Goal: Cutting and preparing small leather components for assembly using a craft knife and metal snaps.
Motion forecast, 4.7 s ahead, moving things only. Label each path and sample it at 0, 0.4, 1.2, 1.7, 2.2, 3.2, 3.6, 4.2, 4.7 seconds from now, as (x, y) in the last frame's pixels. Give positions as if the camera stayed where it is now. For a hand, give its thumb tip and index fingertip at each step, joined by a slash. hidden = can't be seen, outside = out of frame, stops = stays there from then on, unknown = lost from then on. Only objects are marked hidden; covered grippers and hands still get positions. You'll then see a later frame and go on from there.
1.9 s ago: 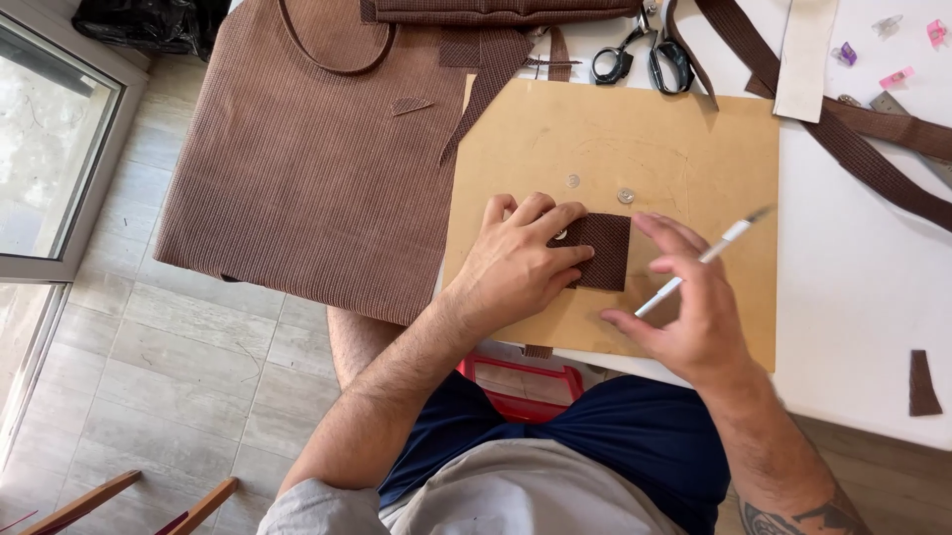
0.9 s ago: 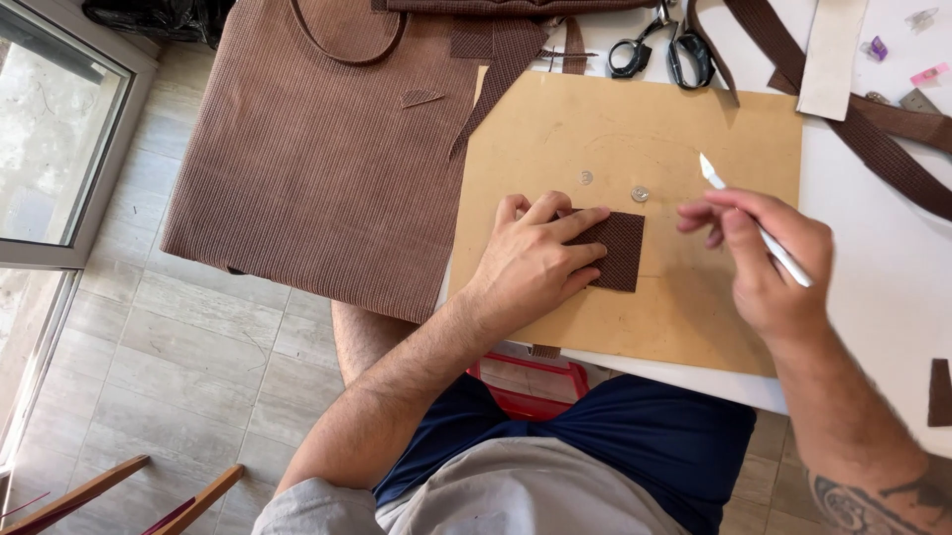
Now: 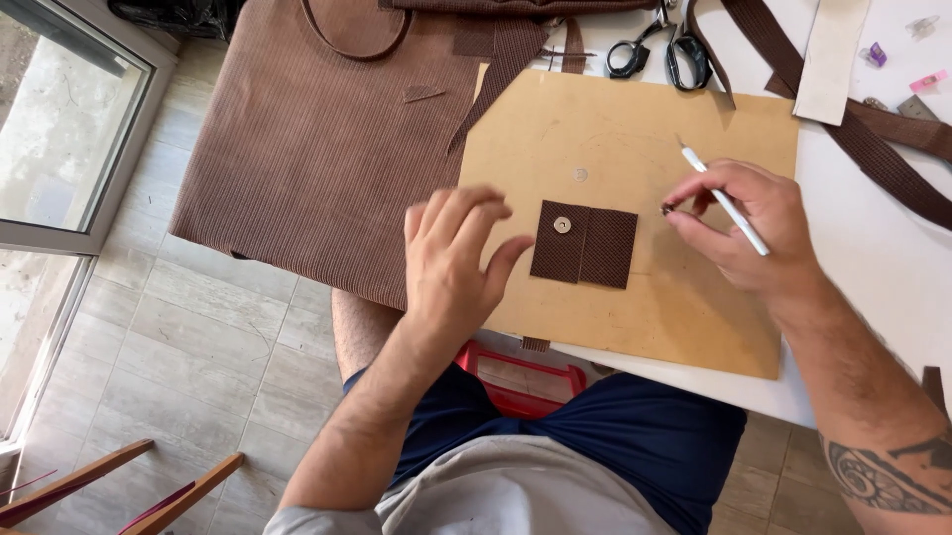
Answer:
silver craft knife: (723, 198) (733, 195) (763, 194) (762, 195) (718, 218) (699, 276) (675, 281) (674, 284) (683, 281)
brown leather rectangle with gold snap: (559, 242) (568, 243) (592, 289) (603, 248) (610, 244) (609, 235) stops
plain brown leather rectangle: (607, 248) (609, 250) (607, 304) (596, 292) (598, 289) stops
pronged metal snap: (666, 208) (680, 202) (710, 199) (708, 201) (677, 221) stops
left hand: (534, 233)/(508, 218) (593, 286)/(554, 221) (561, 301)/(637, 272) (591, 280)/(632, 224) (589, 273)/(619, 227) (580, 295)/(586, 264) (588, 295)/(584, 263) (588, 292)/(581, 257) (579, 285)/(593, 252)
right hand: (670, 212)/(671, 202) (680, 205)/(695, 199) (712, 204)/(725, 196) (710, 204)/(722, 196) (680, 226)/(684, 219) (660, 271)/(660, 263) (657, 272)/(645, 270) (656, 274)/(648, 274) (666, 277)/(654, 265)

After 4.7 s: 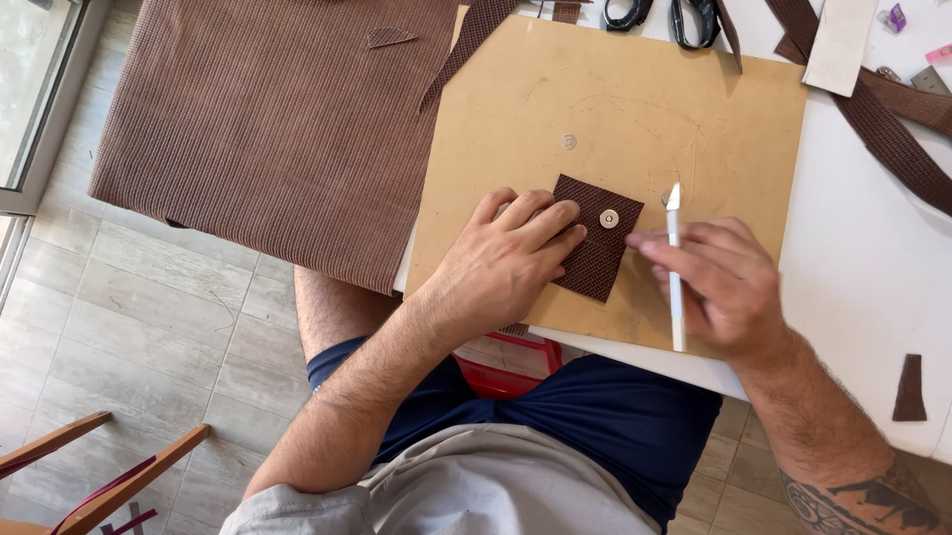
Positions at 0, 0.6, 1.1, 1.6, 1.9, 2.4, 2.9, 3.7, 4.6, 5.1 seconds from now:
silver craft knife: (675, 266) (700, 296) (694, 276) (690, 280) (690, 280) (686, 283) (686, 285) (682, 284) (687, 292) (690, 294)
left hand: (562, 266)/(579, 230) (568, 275)/(587, 226) (569, 271)/(584, 231) (568, 272)/(586, 226) (569, 270)/(586, 225) (569, 271)/(586, 226) (565, 267)/(577, 230) (601, 339)/(585, 278) (603, 360)/(583, 276) (601, 359)/(582, 276)
right hand: (657, 260)/(645, 246) (636, 286)/(637, 268) (623, 263)/(628, 266) (617, 266)/(623, 269) (617, 266)/(623, 269) (613, 265)/(619, 268) (610, 263)/(616, 265) (612, 260)/(613, 270) (612, 265)/(617, 271) (614, 265)/(621, 275)

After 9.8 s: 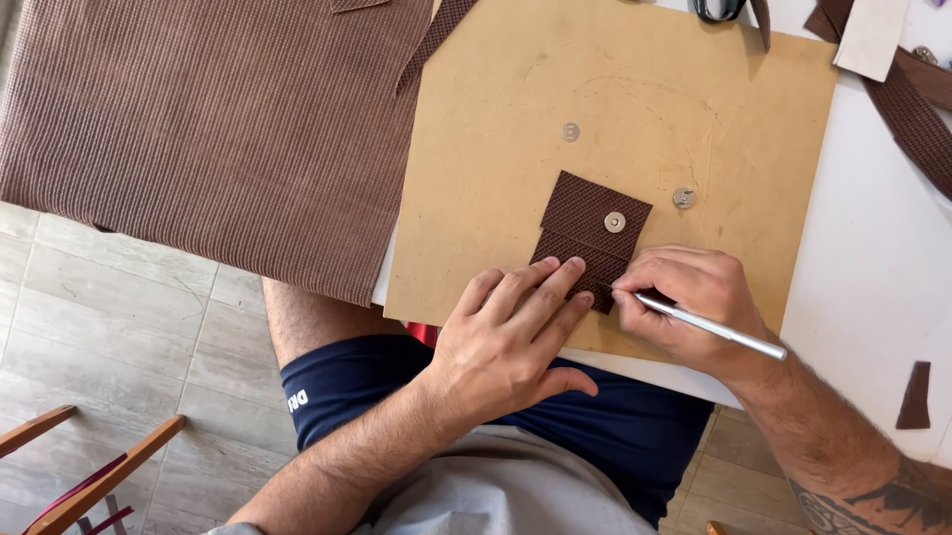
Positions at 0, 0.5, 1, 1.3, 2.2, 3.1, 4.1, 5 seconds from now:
silver craft knife: (699, 320) (697, 306) (699, 308) (775, 291) (702, 163) stops
plain brown leather rectangle: (583, 262) (583, 262) (583, 262) (583, 262) (581, 289) (601, 283) (620, 295) (642, 313)
pronged metal snap: (683, 198) (683, 198) (683, 198) (683, 198) hidden (674, 294) (634, 296) (649, 320)
left hand: (610, 388)/(583, 291) (611, 388)/(582, 292) (614, 387)/(585, 292) (612, 387)/(585, 294) (560, 289)/(572, 247) (582, 275)/(571, 275) (608, 287)/(612, 287) (644, 316)/(638, 322)
right hand: (617, 281)/(625, 292) (612, 278)/(621, 279) (617, 275)/(622, 283) (680, 269)/(680, 261) (667, 201)/(682, 199) (683, 309)/(687, 296) (636, 293)/(655, 289) (655, 327)/(669, 327)

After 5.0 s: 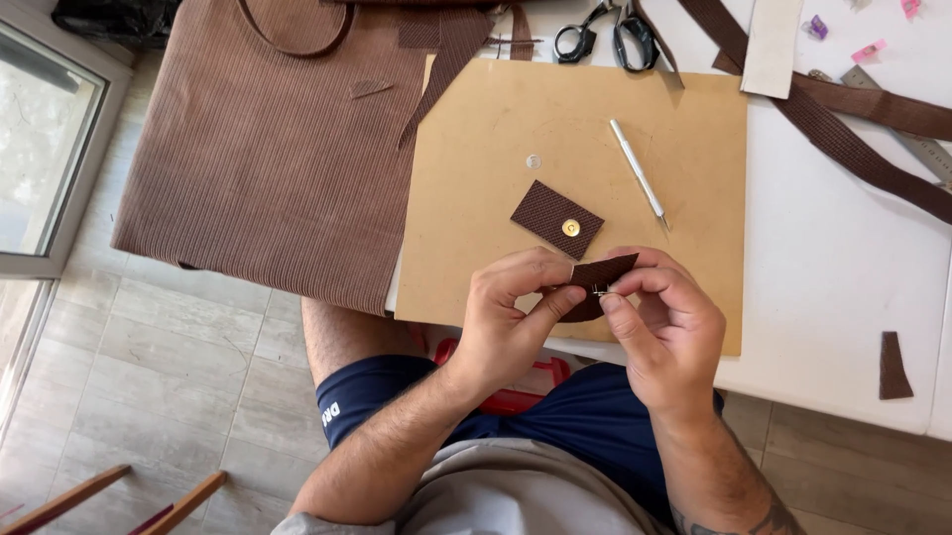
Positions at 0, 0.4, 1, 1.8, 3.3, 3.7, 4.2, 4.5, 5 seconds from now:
plain brown leather rectangle: (592, 284) (606, 298) (599, 307) (621, 326) (599, 326) (599, 327) (618, 322) (617, 342) (628, 367)
pronged metal snap: (602, 293) (606, 304) (608, 313) (617, 330) (613, 336) (615, 335) (616, 342) (617, 348) (610, 341)
left hand: (588, 282)/(585, 287) (592, 299)/(591, 297) (584, 300)/(586, 311) (608, 319)/(617, 313) (593, 317)/(587, 303) (594, 317)/(592, 308) (590, 321)/(599, 318) (592, 332)/(602, 332) (582, 385)/(607, 371)
right hand: (604, 295)/(618, 295) (606, 301)/(619, 303) (617, 313)/(627, 315) (626, 338)/(679, 340) (624, 333)/(627, 331) (622, 331)/(625, 330) (613, 323)/(624, 328) (618, 357)/(696, 354) (635, 366)/(699, 401)

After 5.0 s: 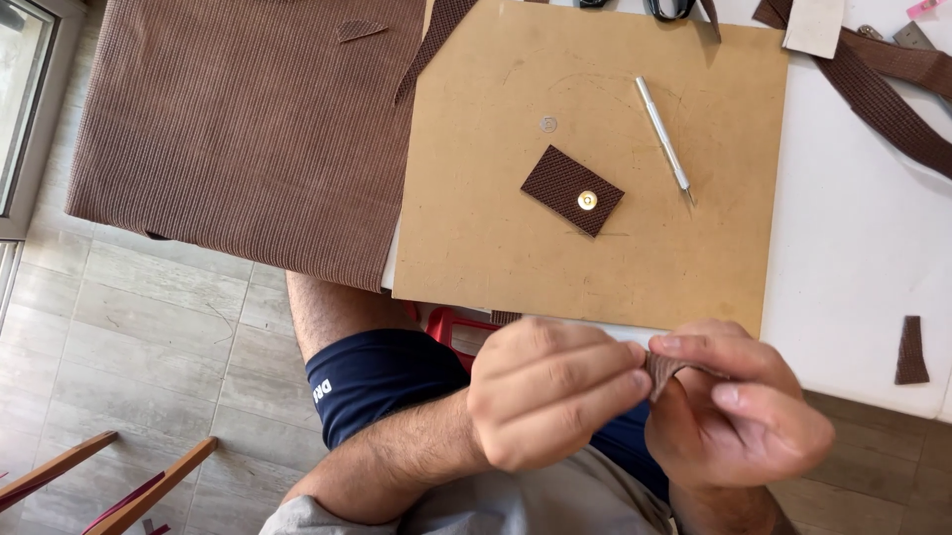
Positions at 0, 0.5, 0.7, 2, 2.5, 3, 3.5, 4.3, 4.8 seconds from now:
silver craft knife: (665, 138) (665, 138) (665, 138) (665, 138) (661, 140) (785, 219) (786, 309) (744, 305) (742, 299)
plain brown leather rectangle: (665, 369) (654, 342) (617, 306) (559, 251) (559, 251) (567, 261) (655, 264) stops
pronged metal snap: (635, 332) (627, 323) (623, 320) hidden hidden (524, 157) stops
left hand: (618, 394)/(645, 376) (619, 347)/(627, 350) (598, 303)/(589, 291) (545, 292)/(561, 297) (524, 159)/(538, 132) (550, 269)/(565, 207) (626, 245)/(633, 240) (651, 332)/(635, 268) (651, 332)/(635, 267)
right hand: (663, 361)/(739, 405) (679, 313)/(679, 346) (631, 317)/(637, 310) (573, 291)/(571, 286) (671, 153)/(664, 130) (729, 211)/(757, 227) (739, 275)/(753, 278) (678, 261)/(684, 263) (675, 254)/(678, 258)

